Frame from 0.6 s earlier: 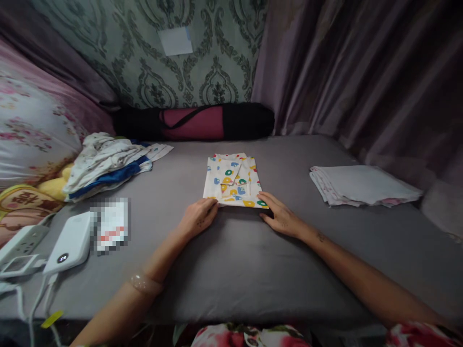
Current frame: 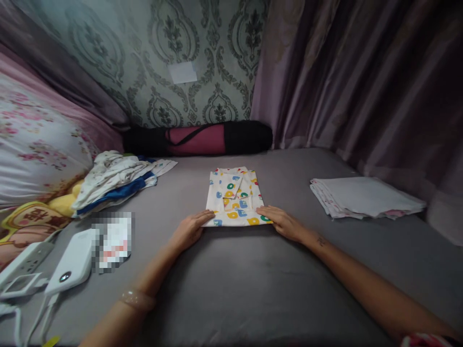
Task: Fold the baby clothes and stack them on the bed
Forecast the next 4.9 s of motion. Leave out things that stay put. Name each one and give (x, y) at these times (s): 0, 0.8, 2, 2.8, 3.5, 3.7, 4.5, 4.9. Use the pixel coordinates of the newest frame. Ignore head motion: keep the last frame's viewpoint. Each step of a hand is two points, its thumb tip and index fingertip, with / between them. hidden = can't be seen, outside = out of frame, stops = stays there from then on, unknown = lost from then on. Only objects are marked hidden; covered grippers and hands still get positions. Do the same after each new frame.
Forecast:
white baby garment with colorful letter print: (234, 198) (235, 211) (235, 207) stops
left hand: (200, 226)/(216, 216) (204, 213)/(205, 212) (211, 197)/(207, 199) (211, 220)/(208, 207) (230, 204)/(230, 193) (231, 205)/(230, 194) (231, 204)/(219, 192) (222, 208)/(216, 195)
right hand: (274, 221)/(255, 212) (269, 208)/(264, 206) (257, 192)/(260, 195) (266, 214)/(263, 204) (234, 201)/(230, 191) (234, 204)/(232, 193) (245, 199)/(252, 188) (248, 202)/(252, 191)

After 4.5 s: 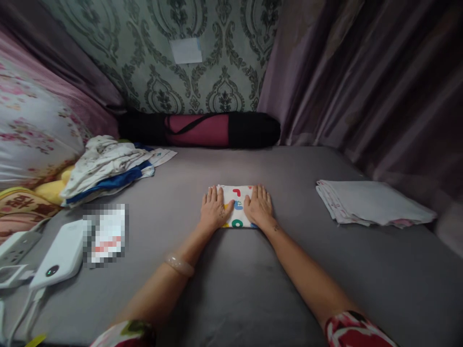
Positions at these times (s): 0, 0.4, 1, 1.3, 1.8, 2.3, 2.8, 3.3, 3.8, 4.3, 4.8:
white baby garment with colorful letter print: (237, 206) (237, 206) (237, 206) (237, 206) (237, 206) (237, 206) (237, 206) (237, 206) (239, 207) (239, 208) (246, 180)
left hand: (233, 201)/(220, 188) (223, 206)/(217, 191) (199, 195)/(199, 189) (191, 192)/(194, 190) (191, 193)/(194, 191) (193, 194)/(195, 191) (231, 202)/(232, 192) (232, 199)/(230, 188) (224, 190)/(222, 187) (224, 189)/(220, 186) (222, 172)/(224, 168)
right hand: (248, 197)/(256, 186) (251, 200)/(255, 189) (231, 201)/(233, 189) (231, 201)/(233, 190) (219, 201)/(222, 190) (199, 202)/(205, 190) (237, 200)/(240, 188) (247, 197)/(252, 186) (254, 190)/(252, 188) (257, 192)/(252, 187) (275, 174)/(267, 170)

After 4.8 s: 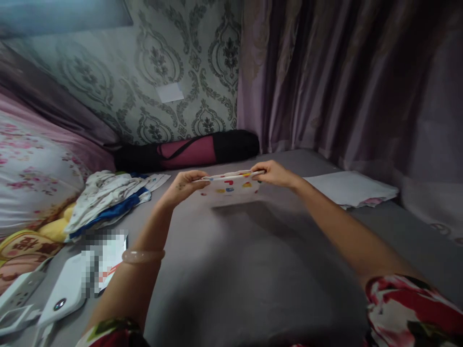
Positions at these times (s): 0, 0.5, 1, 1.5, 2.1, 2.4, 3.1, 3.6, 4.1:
white baby garment with colorful letter print: (230, 186) (234, 212) stops
left hand: (209, 183)/(211, 180) (206, 220)/(217, 213) (229, 205)/(228, 198) (228, 205)/(225, 197) (210, 204)/(211, 198) (196, 203)/(199, 198) (204, 208)/(204, 210) (210, 211)/(207, 214) (211, 208)/(207, 210)
right hand: (254, 178)/(248, 176) (258, 212)/(247, 209) (232, 206)/(232, 195) (240, 203)/(244, 193) (229, 206)/(228, 196) (227, 208)/(228, 198) (227, 196)/(224, 190) (255, 206)/(261, 213) (255, 210)/(254, 208)

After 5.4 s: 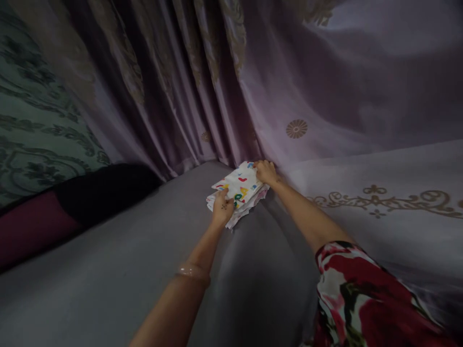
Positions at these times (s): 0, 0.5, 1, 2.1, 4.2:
white baby garment with colorful letter print: (242, 184) (241, 190) (241, 191) (152, 250) (152, 250)
left hand: (233, 200)/(229, 189) (237, 205)/(234, 197) (236, 206)/(232, 199) outside/(74, 324) unknown
right hand: (259, 170)/(252, 168) (258, 177)/(255, 175) (245, 178)/(247, 176) (214, 197)/(215, 190) outside/(76, 323)

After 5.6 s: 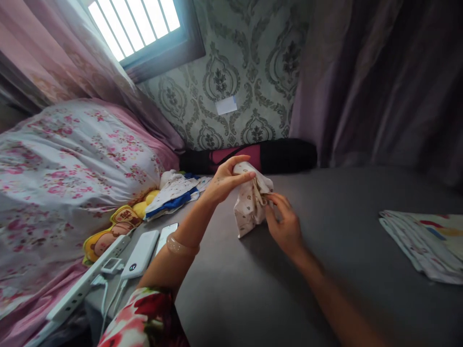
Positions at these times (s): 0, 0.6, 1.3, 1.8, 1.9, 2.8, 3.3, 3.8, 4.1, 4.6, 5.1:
cream long-sleeved baby top with small prints: (250, 198) (273, 220) (269, 213) (270, 232) (270, 233) (268, 232) (266, 231) (264, 199) (262, 205) (263, 190) (261, 207)
left hand: (254, 174)/(250, 158) (267, 219)/(257, 189) (227, 191)/(226, 188) (243, 207)/(241, 210) (244, 208)/(242, 211) (243, 208)/(238, 210) (239, 207)/(239, 211) (227, 173)/(227, 176) (217, 172)/(219, 171) unknown
right hand: (269, 206)/(264, 198) (287, 197)/(291, 191) (300, 206)/(298, 201) (304, 226)/(298, 224) (303, 227)/(297, 226) (283, 217)/(285, 219) (286, 219)/(288, 221) (295, 174)/(295, 173) (308, 178)/(303, 178) (306, 182)/(308, 185) (297, 174)/(303, 179)

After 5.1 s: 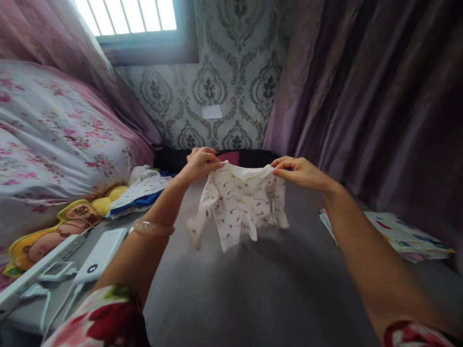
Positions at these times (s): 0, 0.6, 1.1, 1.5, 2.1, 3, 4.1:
cream long-sleeved baby top with small prints: (242, 200) (244, 190) (252, 185) (242, 203) (248, 181) (247, 216) (240, 230)
left hand: (227, 165)/(222, 166) (228, 171)/(224, 174) (227, 164)/(227, 167) (227, 169)/(227, 170) (223, 155)/(223, 158) (210, 163)/(211, 161) (226, 195)/(223, 198)
right hand: (273, 172)/(276, 177) (275, 182)/(279, 188) (278, 174)/(278, 181) (277, 174)/(274, 180) (277, 156)/(275, 161) (301, 173)/(296, 177) (258, 199)/(261, 201)

